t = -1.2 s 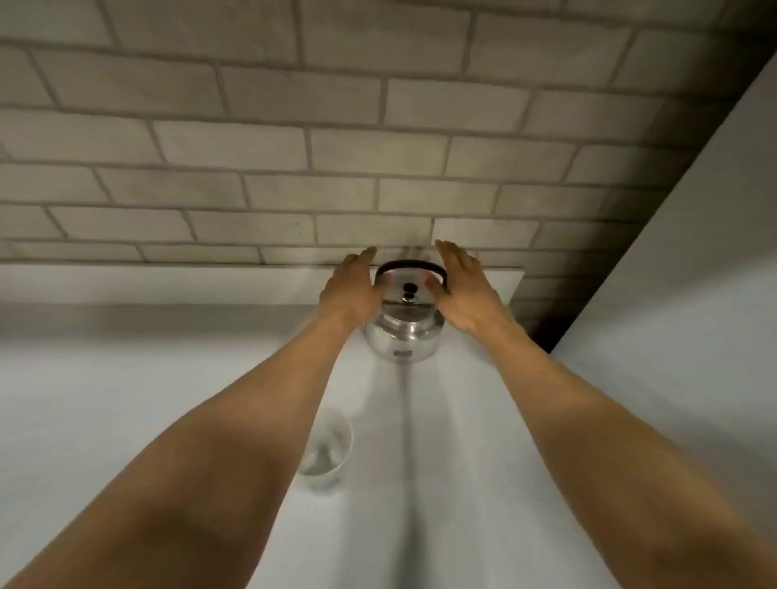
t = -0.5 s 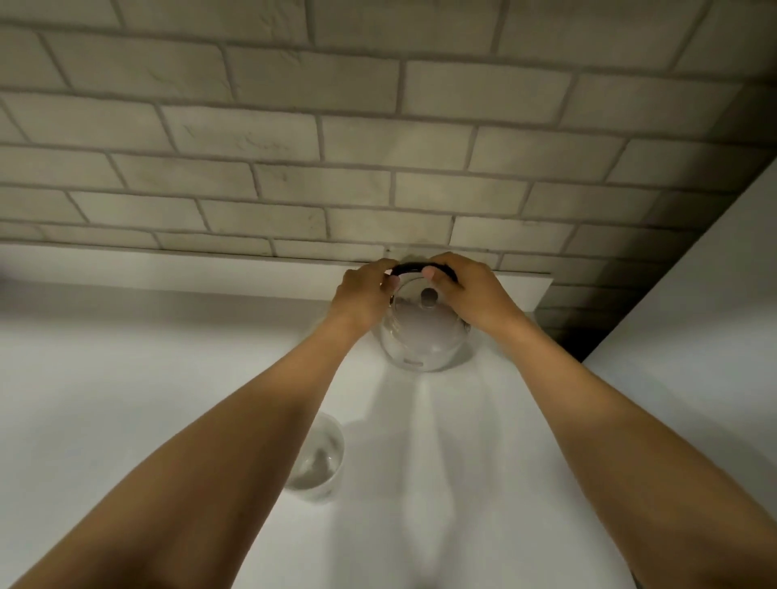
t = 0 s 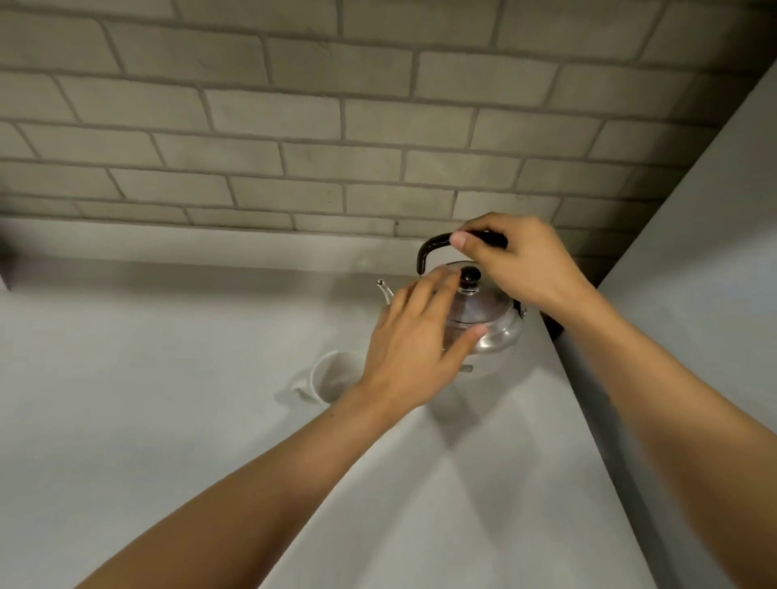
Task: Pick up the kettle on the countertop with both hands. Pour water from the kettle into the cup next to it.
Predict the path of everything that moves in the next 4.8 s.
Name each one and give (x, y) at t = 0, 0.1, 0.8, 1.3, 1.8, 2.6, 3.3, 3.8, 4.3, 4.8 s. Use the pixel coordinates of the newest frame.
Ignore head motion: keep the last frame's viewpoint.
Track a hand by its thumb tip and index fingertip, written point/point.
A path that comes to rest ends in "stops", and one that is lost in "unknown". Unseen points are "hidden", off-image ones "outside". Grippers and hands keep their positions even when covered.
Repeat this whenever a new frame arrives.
silver metal kettle with black handle: (469, 313) (478, 331) (458, 371) (450, 378) (454, 372) (464, 355) (468, 348) (468, 347) (470, 347) (455, 359)
left hand: (481, 322)/(455, 271) (484, 340)/(459, 289) (468, 394)/(434, 335) (462, 388)/(430, 338) (466, 379)/(435, 333) (470, 360)/(439, 321) (466, 354)/(435, 315) (464, 354)/(434, 319) (467, 356)/(435, 321) (459, 367)/(429, 331)
right hand: (456, 234)/(452, 234) (463, 250)/(458, 250) (413, 304)/(411, 300) (368, 327)/(372, 319) (355, 324)/(363, 318) (353, 313)/(357, 311) (352, 309)/(358, 306) (347, 311)/(353, 302) (347, 312)/(355, 304) (354, 310)/(361, 299)

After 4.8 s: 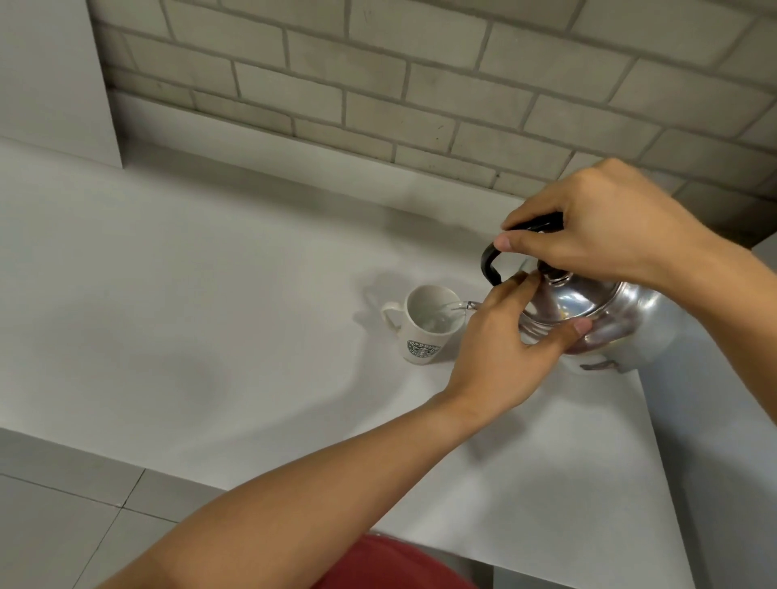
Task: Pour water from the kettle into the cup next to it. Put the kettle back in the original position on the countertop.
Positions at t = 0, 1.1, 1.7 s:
silver metal kettle with black handle: (585, 306) (566, 289) (523, 230)
left hand: (582, 316)/(550, 277) (551, 220)/(554, 213) (514, 184)/(513, 178)
right hand: (500, 235)/(499, 230) (627, 221)/(616, 203) (573, 202)/(561, 196)

